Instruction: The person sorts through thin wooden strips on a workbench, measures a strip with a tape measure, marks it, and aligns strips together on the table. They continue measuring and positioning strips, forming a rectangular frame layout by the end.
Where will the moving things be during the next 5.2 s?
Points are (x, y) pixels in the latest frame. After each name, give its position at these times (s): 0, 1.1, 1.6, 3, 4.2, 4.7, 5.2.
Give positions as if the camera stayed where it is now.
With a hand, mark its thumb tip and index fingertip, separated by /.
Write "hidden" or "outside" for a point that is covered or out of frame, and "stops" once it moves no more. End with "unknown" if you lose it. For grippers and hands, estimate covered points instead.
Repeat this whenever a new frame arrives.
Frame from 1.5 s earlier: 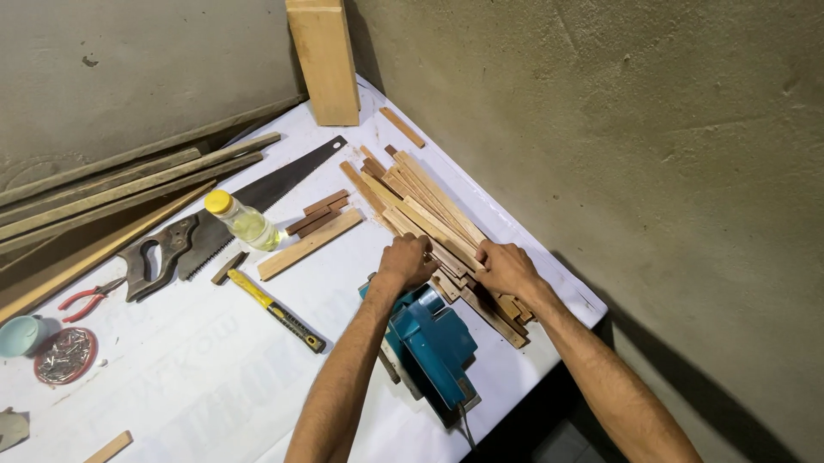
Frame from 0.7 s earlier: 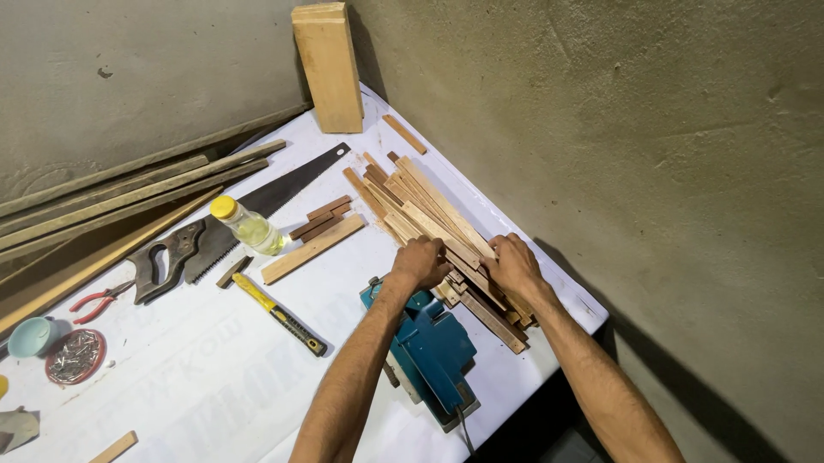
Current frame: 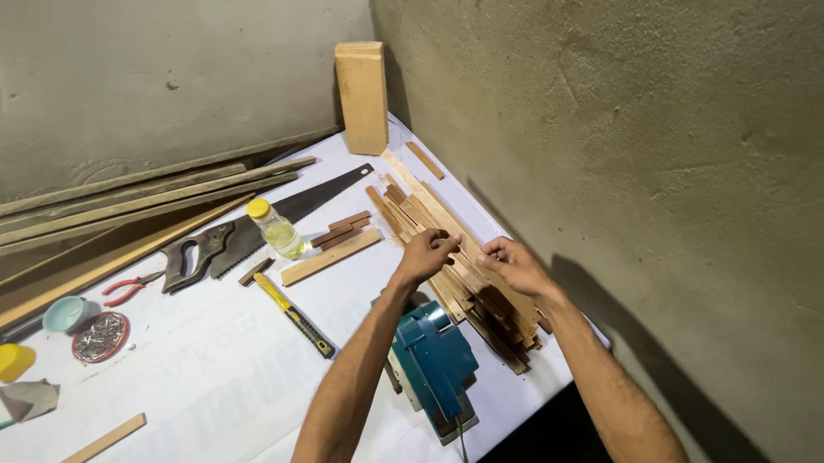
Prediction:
thin light wooden strip: (460, 235) (199, 317) (102, 377) outside (214, 403) (201, 412) (201, 412)
left hand: (460, 238)/(444, 237) (165, 332)/(175, 288) (54, 400)/(71, 358) outside (190, 403)/(184, 396) outside outside
right hand: (480, 258)/(482, 257) (243, 338)/(257, 336) (144, 394)/(162, 391) outside (200, 428)/(205, 402) (119, 445)/(121, 414) outside

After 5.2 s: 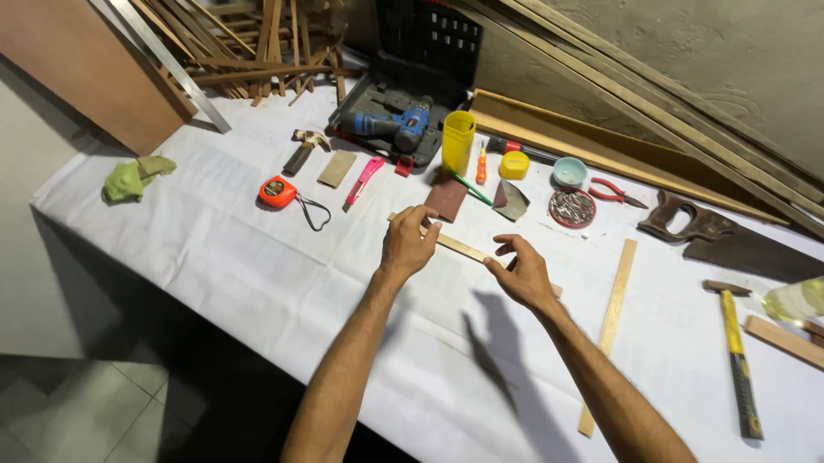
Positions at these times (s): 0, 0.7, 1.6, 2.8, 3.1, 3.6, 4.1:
folded tan-backed sandpaper: (337, 168) (337, 168) (375, 174) (667, 260) (715, 276) (676, 266) (655, 298)
left hand: (438, 223)/(434, 214) (325, 179)/(320, 171) (345, 152)/(351, 146) (668, 237)/(663, 244) (712, 267)/(719, 263) (649, 216)/(664, 250) (654, 298)/(654, 292)
right hand: (486, 261)/(497, 240) (348, 183)/(354, 171) (374, 145)/(376, 148) (745, 265)/(740, 289) (788, 299)/(778, 289) (720, 319)/(735, 302) (682, 316)/(677, 300)

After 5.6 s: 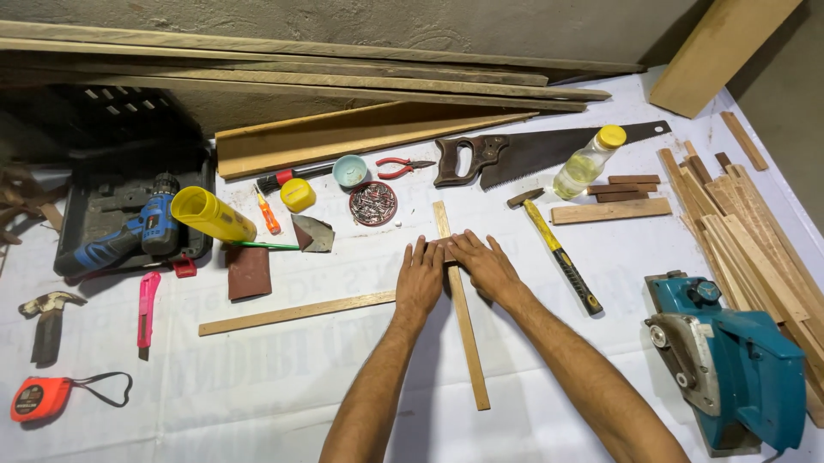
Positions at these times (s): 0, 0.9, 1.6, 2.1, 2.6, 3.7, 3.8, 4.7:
folded tan-backed sandpaper: (449, 251) (462, 299) (455, 283) (473, 348) (451, 251) (466, 319) (461, 293) (454, 272)
left hand: (436, 266)/(440, 244) (452, 322)/(454, 293) (441, 299)/(447, 274) (449, 374)/(463, 340) (443, 268)/(441, 242) (452, 338)/(456, 312) (446, 311)/(451, 286) (442, 287)/(445, 265)
right hand: (482, 269)/(449, 243) (499, 318)/(464, 291) (490, 304)/(455, 277) (506, 365)/(473, 339) (480, 268)/(451, 245) (497, 336)/(465, 316) (491, 309)/(460, 288) (486, 292)/(456, 270)

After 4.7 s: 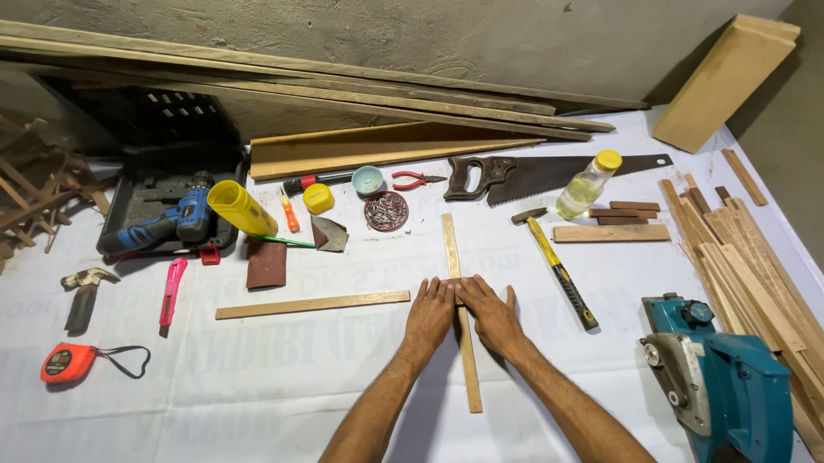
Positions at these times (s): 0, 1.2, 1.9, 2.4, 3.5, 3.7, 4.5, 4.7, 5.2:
folded tan-backed sandpaper: (457, 291) (328, 325) (324, 278) (345, 267) stops
orange tape measure with black strap: (67, 364) (67, 364) (67, 364) (67, 364) (67, 364) (61, 368) (128, 320) (156, 302) (255, 291)
left hand: (444, 305)/(449, 284) (283, 331)/(277, 337) (290, 282)/(276, 265) (315, 270)/(308, 263) (97, 358)/(77, 354) (46, 376)/(12, 370) (84, 331)/(22, 327) (107, 325)/(39, 305) (212, 338)/(151, 298)
right hand: (487, 312)/(458, 289) (328, 317)/(333, 324) (328, 278)/(336, 268) (355, 269)/(369, 255) (137, 343)/(142, 319) (74, 362)/(79, 334) (102, 310)/(112, 296) (124, 297)/(124, 289) (233, 304)/(231, 290)

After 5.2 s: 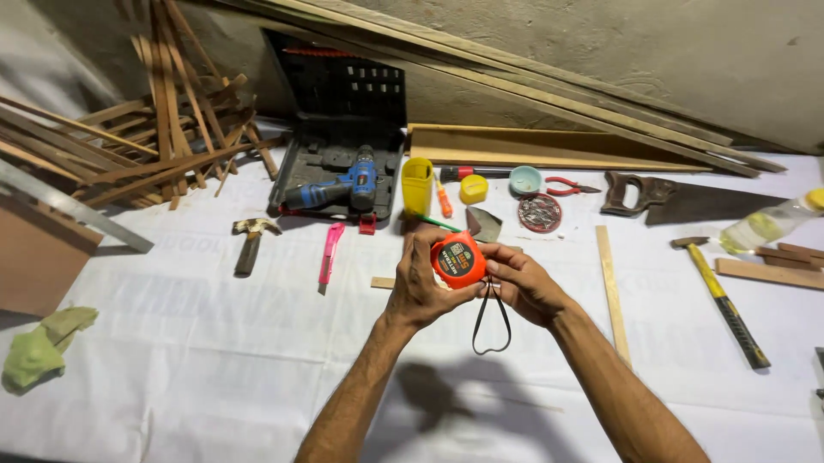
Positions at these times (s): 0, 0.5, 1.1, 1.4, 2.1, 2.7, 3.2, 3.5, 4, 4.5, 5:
thin light wooden strip: (614, 302) (614, 302) (614, 302) (614, 302) (614, 302) (657, 326) (624, 349) (595, 355) (573, 369) stops
orange tape measure with black strap: (458, 260) (618, 280) (695, 323) (674, 340) (664, 359) (738, 387) (702, 369) (646, 365) (591, 366) (528, 355) (611, 356)
left hand: (483, 288)/(447, 238) (694, 326)/(661, 265) (759, 368)/(780, 307) (727, 334)/(716, 301) (680, 368)/(667, 344) (689, 370)/(652, 349) (638, 386)/(615, 367) (587, 391)/(571, 376) (569, 376)/(562, 364) (517, 376)/(516, 373) (473, 381)/(465, 381)
right hand: (491, 261)/(475, 250) (728, 284)/(636, 285) (781, 323)/(723, 305) (758, 313)/(695, 299) (709, 341)/(670, 337) (763, 380)/(734, 370) (732, 364)/(702, 359) (665, 366)/(640, 363) (603, 375)/(591, 360) (526, 372)/(516, 352) (585, 364)/(589, 365)

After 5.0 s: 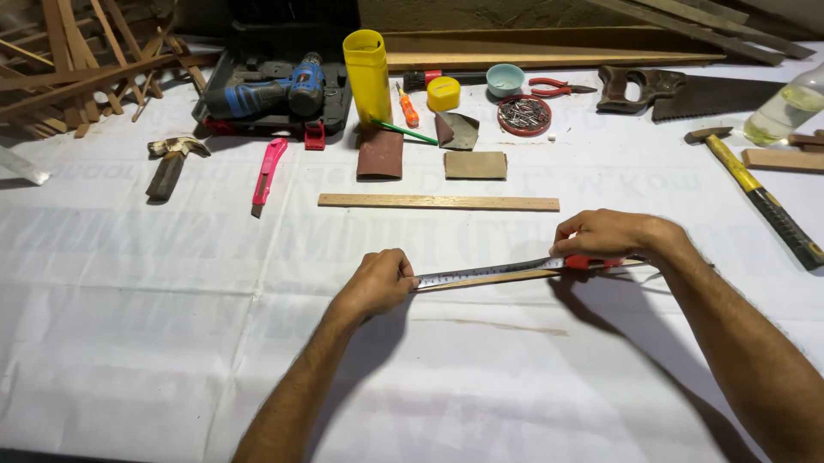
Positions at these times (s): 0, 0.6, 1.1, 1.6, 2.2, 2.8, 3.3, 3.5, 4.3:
thin light wooden strip: (528, 274) (528, 274) (528, 274) (532, 258) (546, 262) stops
orange tape measure with black strap: (588, 258) (590, 248) (563, 237) (609, 247) (724, 273) (723, 267) (728, 272) (721, 283) (822, 313)
left hand: (417, 282)/(408, 285) (420, 261)/(408, 249) (415, 246)/(403, 236) (435, 234)/(414, 231) (543, 254)/(533, 248) (544, 252)/(529, 248) (542, 256)/(529, 250) (557, 246)/(542, 241) (746, 306)/(758, 272)
right hand: (553, 255)/(560, 261) (561, 240)/(563, 245) (537, 233)/(542, 242) (577, 240)/(577, 246) (690, 266)/(692, 269) (691, 259)/(690, 268) (698, 255)/(698, 270) (696, 264)/(690, 274) (785, 295)/outside

